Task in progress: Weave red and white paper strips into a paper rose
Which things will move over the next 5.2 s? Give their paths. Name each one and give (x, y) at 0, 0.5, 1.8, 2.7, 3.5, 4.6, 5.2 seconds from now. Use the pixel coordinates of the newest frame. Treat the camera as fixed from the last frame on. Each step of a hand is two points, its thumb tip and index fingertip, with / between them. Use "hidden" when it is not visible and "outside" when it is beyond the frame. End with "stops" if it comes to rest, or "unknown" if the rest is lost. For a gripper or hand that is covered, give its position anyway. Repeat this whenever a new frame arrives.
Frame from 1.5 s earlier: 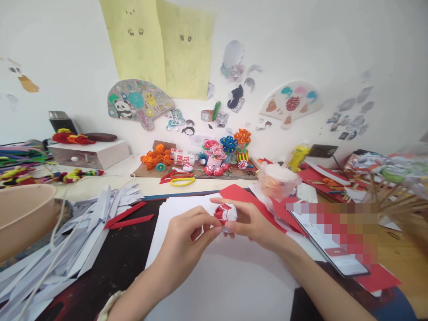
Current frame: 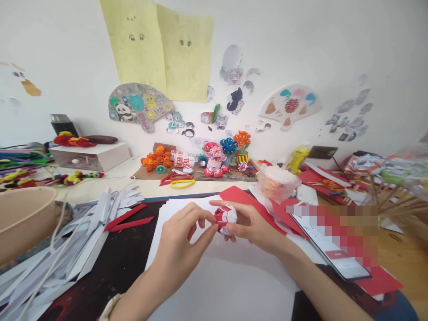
left hand: (212, 225)/(215, 228) (215, 225)/(216, 229) (224, 223)/(220, 234) (214, 224)/(215, 235) (226, 224)/(226, 239) (215, 227)/(220, 231) (215, 222)/(221, 225)

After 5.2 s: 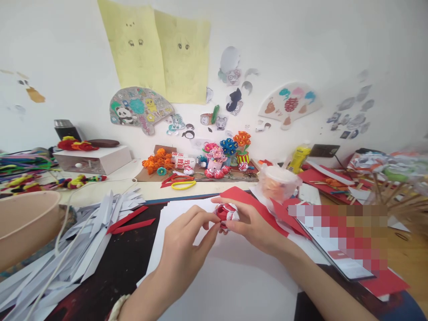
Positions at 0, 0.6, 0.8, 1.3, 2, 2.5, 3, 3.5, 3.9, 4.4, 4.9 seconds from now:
left hand: (215, 223)/(221, 226) (213, 225)/(217, 234) (213, 225)/(216, 230) (212, 226)/(216, 232) (218, 224)/(217, 233) (219, 227)/(220, 234) (215, 225)/(217, 236) (213, 222)/(214, 226) (213, 223)/(214, 228) (208, 223)/(211, 228) (214, 216)/(211, 224)
right hand: (223, 225)/(211, 202) (220, 232)/(209, 208) (221, 232)/(210, 207) (219, 235)/(209, 209) (222, 235)/(210, 207) (222, 237)/(210, 205) (222, 236)/(209, 208) (223, 235)/(210, 205) (221, 237)/(209, 205) (218, 237)/(210, 206) (220, 233)/(215, 203)

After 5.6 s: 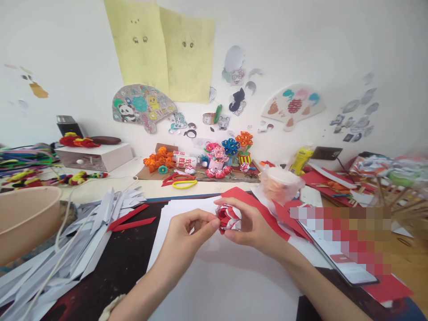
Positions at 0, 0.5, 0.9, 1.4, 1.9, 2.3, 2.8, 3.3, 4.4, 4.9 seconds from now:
left hand: (223, 220)/(219, 229) (216, 222)/(216, 230) (212, 224)/(214, 233) (224, 220)/(220, 228) (222, 223)/(220, 228) (219, 223)/(219, 235) (216, 222)/(218, 225) (216, 225)/(219, 229) (226, 223)/(224, 234) (225, 222)/(223, 236)

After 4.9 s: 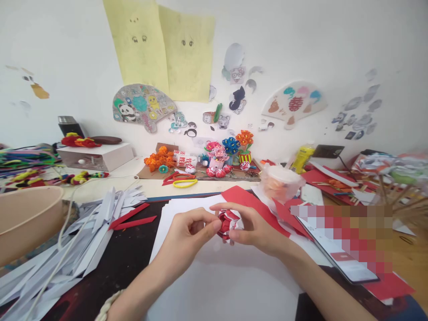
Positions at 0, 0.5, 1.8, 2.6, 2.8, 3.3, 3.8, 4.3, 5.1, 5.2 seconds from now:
red and white paper rose: (230, 224) (227, 216) (232, 214) (233, 215) (233, 216) (231, 218) stops
left hand: (225, 221)/(223, 234) (211, 213)/(214, 224) (218, 225)/(221, 228) (225, 219)/(225, 233) (228, 225)/(223, 234) (224, 230)/(225, 239) (223, 234)/(222, 240) (224, 229)/(219, 234) (215, 224)/(219, 227) (215, 223)/(219, 226)
right hand: (226, 236)/(212, 209) (223, 238)/(215, 199) (235, 223)/(219, 205) (237, 223)/(219, 208) (237, 224)/(219, 207) (237, 226)/(217, 208) (234, 230)/(215, 209) (238, 226)/(217, 208) (235, 226)/(215, 205) (235, 226)/(214, 204)

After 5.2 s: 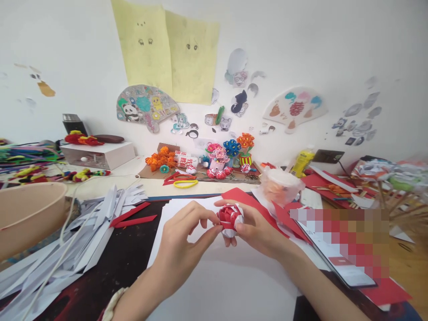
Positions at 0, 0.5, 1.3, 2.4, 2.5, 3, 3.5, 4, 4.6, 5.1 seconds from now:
left hand: (215, 224)/(218, 226) (216, 226)/(219, 227) (214, 225)/(217, 231) (228, 225)/(225, 235) (226, 225)/(223, 232) (224, 225)/(223, 239) (219, 221)/(220, 226) (219, 229)/(224, 236) stops
right hand: (234, 227)/(214, 205) (233, 228)/(215, 206) (233, 230)/(216, 208) (234, 232)/(216, 210) (234, 231)/(216, 209) (233, 233)/(215, 210) (234, 229)/(215, 207) (224, 236)/(213, 217) (223, 233)/(212, 214) (225, 240)/(212, 211)

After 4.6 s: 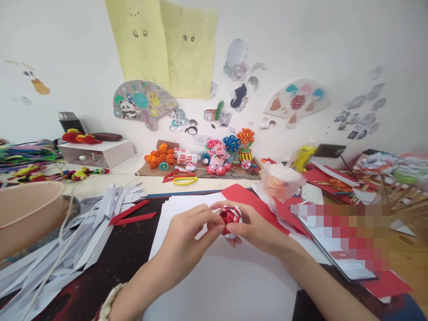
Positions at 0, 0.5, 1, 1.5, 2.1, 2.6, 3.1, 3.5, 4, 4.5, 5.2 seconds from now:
left hand: (221, 226)/(225, 234) (218, 224)/(223, 231) (221, 223)/(223, 234) (223, 228)/(226, 238) (220, 230)/(221, 238) (216, 222)/(219, 226) (214, 225)/(215, 232) (216, 218)/(217, 226) (216, 217)/(217, 222) (218, 222)/(216, 230) (219, 223)/(217, 235)
right hand: (223, 229)/(211, 210) (224, 237)/(211, 208) (224, 238)/(210, 210) stops

